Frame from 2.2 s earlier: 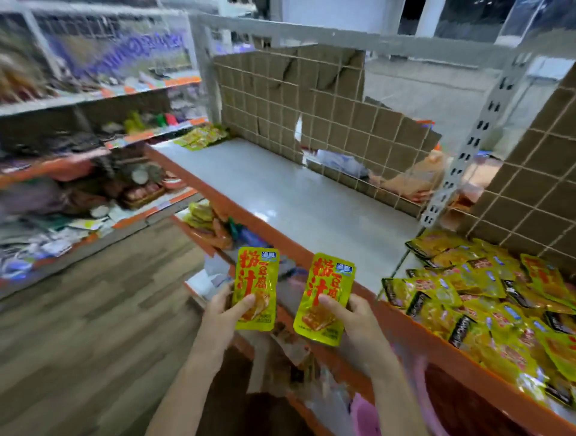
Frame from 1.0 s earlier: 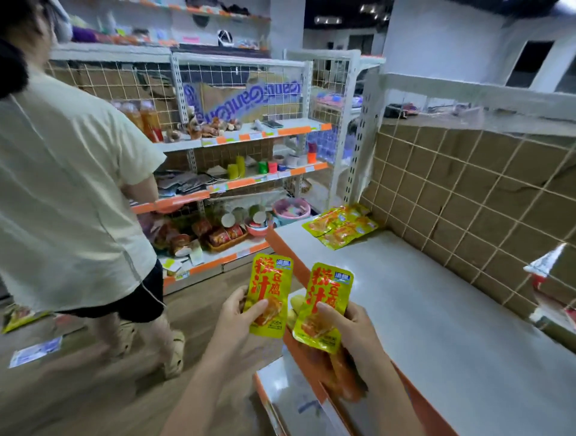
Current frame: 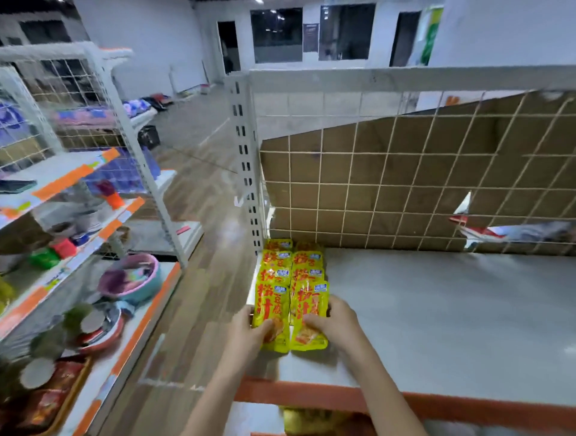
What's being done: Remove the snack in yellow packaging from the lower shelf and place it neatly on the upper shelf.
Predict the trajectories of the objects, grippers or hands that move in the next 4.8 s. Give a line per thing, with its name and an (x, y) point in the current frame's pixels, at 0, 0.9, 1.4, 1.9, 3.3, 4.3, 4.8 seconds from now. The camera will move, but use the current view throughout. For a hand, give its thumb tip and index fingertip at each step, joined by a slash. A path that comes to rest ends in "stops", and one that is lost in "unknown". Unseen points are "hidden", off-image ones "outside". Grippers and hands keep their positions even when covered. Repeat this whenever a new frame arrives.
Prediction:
left hand: (273, 321)/(267, 316) (280, 341)/(275, 299) (278, 327)/(277, 295) (320, 346)/(315, 328) outside outside outside
right hand: (303, 319)/(307, 308) (292, 329)/(300, 294) (290, 324)/(301, 292) (376, 353)/(377, 343) outside outside outside

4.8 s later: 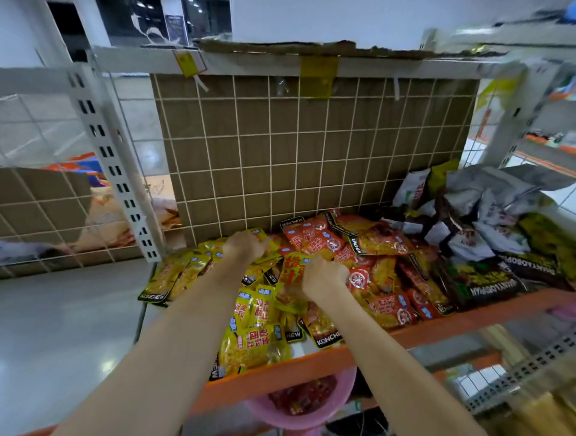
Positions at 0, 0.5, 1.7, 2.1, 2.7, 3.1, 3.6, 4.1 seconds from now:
yellow tofu snack packet with red lettering: (257, 241) (266, 236) (151, 352) outside hidden hidden hidden outside
yellow tofu snack packet with red lettering: (293, 281) (300, 261) (228, 302) outside hidden hidden hidden outside
left hand: (271, 238)/(244, 242) (275, 253)/(254, 246) (155, 355)/(149, 344) outside unknown
right hand: (305, 277)/(321, 265) (300, 269)/(313, 257) (220, 306)/(224, 297) outside unknown

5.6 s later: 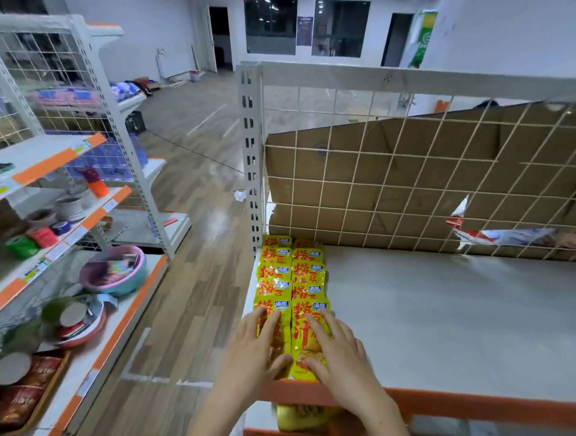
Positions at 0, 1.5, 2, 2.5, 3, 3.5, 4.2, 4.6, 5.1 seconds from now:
left hand: (292, 343)/(279, 296) outside outside outside outside outside outside outside outside
right hand: (300, 350)/(306, 304) outside outside outside outside outside outside outside outside

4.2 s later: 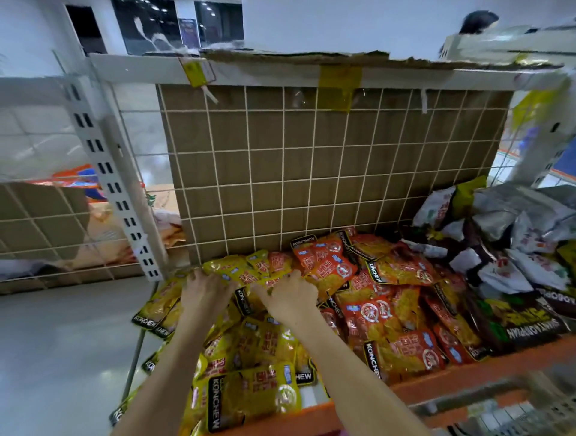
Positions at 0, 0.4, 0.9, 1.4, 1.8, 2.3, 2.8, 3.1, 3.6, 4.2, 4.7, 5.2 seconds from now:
yellow KONCHEW snack packet: (229, 271) (233, 277) (229, 265) (265, 294) (234, 378) outside hidden hidden hidden outside outside outside
yellow KONCHEW snack packet: hidden (269, 286) (297, 272) (327, 288) (309, 337) outside hidden hidden outside outside outside outside
left hand: (234, 278)/(216, 282) (240, 283)/(218, 275) (247, 234)/(226, 230) (263, 283)/(245, 270) (231, 359)/(227, 351) outside unknown
right hand: (255, 282)/(288, 285) (258, 309)/(274, 276) (290, 286)/(294, 273) (322, 274)/(323, 278) (303, 328)/(296, 339) outside unknown

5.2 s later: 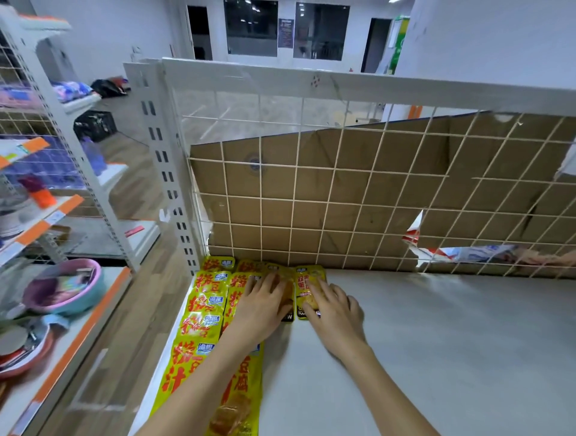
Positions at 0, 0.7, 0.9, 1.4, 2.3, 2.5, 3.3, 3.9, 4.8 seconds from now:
left hand: (283, 323)/(275, 300) (290, 300)/(277, 297) (291, 294)/(285, 270) (338, 333)/(334, 317) outside outside outside outside outside
right hand: (304, 299)/(307, 278) (305, 300)/(306, 276) (303, 299)/(307, 277) (375, 338)/(375, 321) outside outside outside outside outside

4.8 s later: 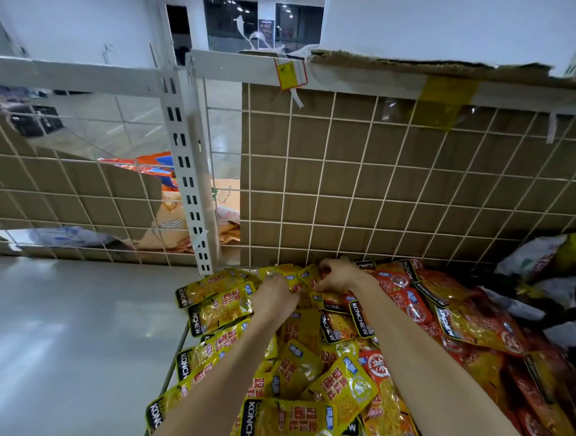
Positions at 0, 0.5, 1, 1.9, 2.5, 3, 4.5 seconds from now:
yellow KONCHEW snack packet: (281, 279) (284, 274) (270, 279) (266, 322) (163, 426) outside outside
yellow KONCHEW snack packet: (311, 278) (310, 283) (305, 280) (326, 345) (243, 392) outside outside
left hand: (295, 290)/(280, 285) (283, 270)/(275, 260) (269, 274)/(264, 262) (262, 308)/(261, 301) (155, 409)/(154, 401) outside outside
right hand: (312, 288)/(319, 264) (317, 280)/(318, 271) (312, 286)/(315, 276) (333, 318)/(332, 317) (241, 352)/(243, 355) outside outside

